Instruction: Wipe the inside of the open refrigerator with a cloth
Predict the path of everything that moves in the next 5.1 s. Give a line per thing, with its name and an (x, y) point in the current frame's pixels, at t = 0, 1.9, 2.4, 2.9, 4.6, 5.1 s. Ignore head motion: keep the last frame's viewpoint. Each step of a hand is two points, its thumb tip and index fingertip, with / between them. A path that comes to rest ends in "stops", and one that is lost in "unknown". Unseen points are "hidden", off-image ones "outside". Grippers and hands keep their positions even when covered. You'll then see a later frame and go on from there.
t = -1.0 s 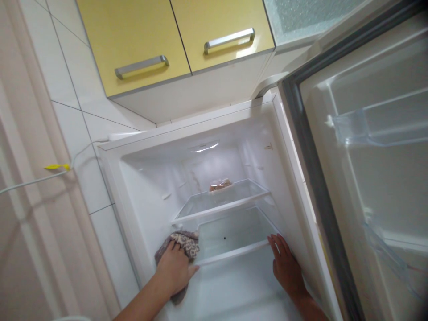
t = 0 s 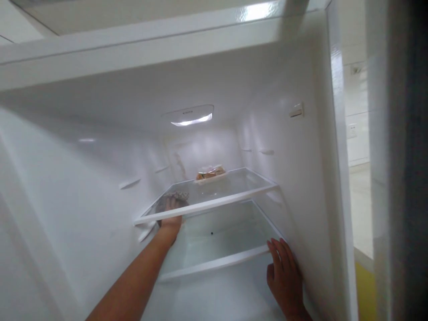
gray-brown patterned cloth: (172, 205) (168, 210) (175, 202) hidden (203, 221) hidden
left hand: (182, 216)/(184, 207) (178, 227)/(179, 212) (185, 217)/(185, 207) unknown

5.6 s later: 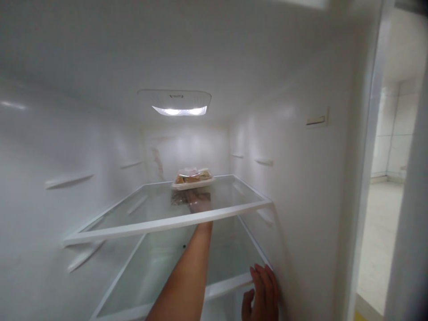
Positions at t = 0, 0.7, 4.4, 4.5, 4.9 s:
gray-brown patterned cloth: hidden (202, 195) (234, 210) (236, 216) (249, 241)
right hand: (255, 290)/(250, 270) (256, 290)/(251, 271) (253, 291)/(251, 270) (255, 293)/(251, 270) (260, 305)/(254, 273)

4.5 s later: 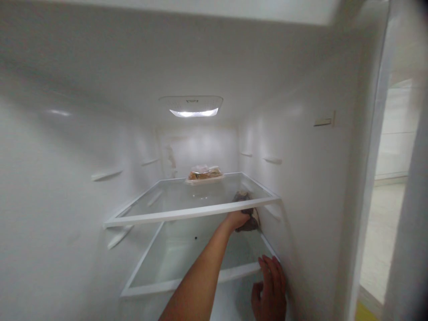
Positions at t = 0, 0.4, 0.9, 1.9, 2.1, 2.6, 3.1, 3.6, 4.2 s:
gray-brown patterned cloth: (245, 211) (258, 234) (272, 243) (257, 215) (251, 204) (249, 200) (248, 196) (279, 239) (268, 224)
left hand: (252, 218)/(250, 203) (256, 234)/(250, 215) (274, 244)/(272, 224) (164, 294)/(168, 273) (167, 298)/(167, 276) (169, 292)/(167, 276) (167, 294)/(165, 276) stops
right hand: (264, 282)/(260, 260) (269, 291)/(263, 262) (279, 313)/(263, 288) (251, 228)/(244, 218) (246, 217)/(239, 207) unknown

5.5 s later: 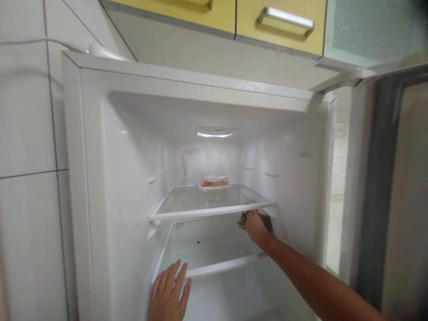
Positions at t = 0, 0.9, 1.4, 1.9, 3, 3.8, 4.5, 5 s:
gray-brown patterned cloth: (256, 221) (286, 237) (258, 211) (248, 198) (290, 255) (245, 246) (237, 233) (232, 224)
left hand: (188, 282)/(187, 264) (186, 281)/(186, 264) (187, 282)/(187, 265) (188, 281)/(188, 265) (184, 283)/(186, 265) (173, 291)/(185, 267) (179, 230)/(186, 210) (177, 231)/(184, 211)
right hand: (243, 221)/(243, 216) (277, 245)/(271, 237) (251, 214)/(250, 216) (240, 203)/(241, 202) (286, 259)/(276, 255) (258, 229)/(234, 228) unknown

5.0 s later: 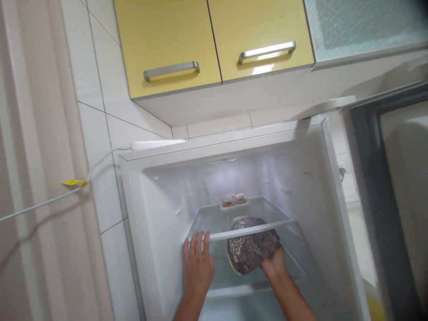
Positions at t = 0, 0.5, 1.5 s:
gray-brown patterned cloth: (251, 245) (268, 239) (219, 234)
right hand: (266, 228)/(261, 225) (282, 230)/(276, 221) (230, 218)/(222, 215)

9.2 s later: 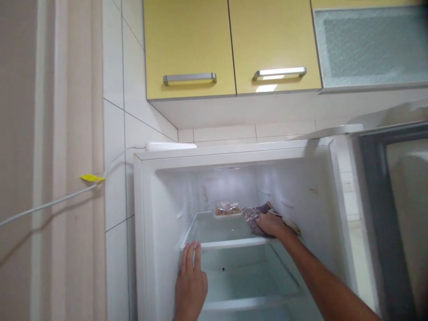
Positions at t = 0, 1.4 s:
left hand: (196, 268)/(200, 244) (217, 226)/(211, 224)

